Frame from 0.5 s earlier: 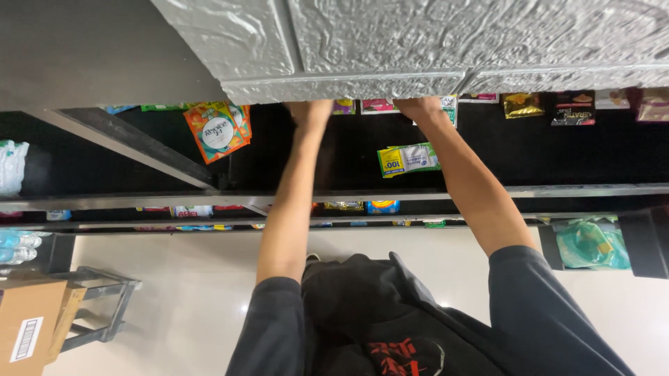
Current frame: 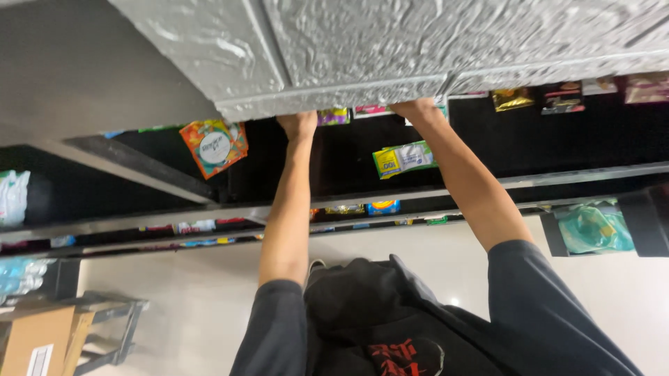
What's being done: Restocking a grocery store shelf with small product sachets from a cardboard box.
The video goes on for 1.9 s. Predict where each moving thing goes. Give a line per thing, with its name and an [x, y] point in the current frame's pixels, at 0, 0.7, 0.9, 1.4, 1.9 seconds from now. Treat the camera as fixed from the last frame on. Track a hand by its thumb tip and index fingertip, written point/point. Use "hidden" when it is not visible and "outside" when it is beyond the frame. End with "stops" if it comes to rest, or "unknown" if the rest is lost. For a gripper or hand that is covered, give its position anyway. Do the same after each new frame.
left hand: [311, 91]/[299, 83] [425, 122]/[429, 97] [429, 116]/[427, 101] [426, 114]/[418, 94] [391, 167]/[394, 155]
right hand: [392, 95]/[392, 75] [441, 118]/[451, 93] [435, 113]/[441, 87] [444, 102]/[451, 79] [430, 165]/[433, 147]

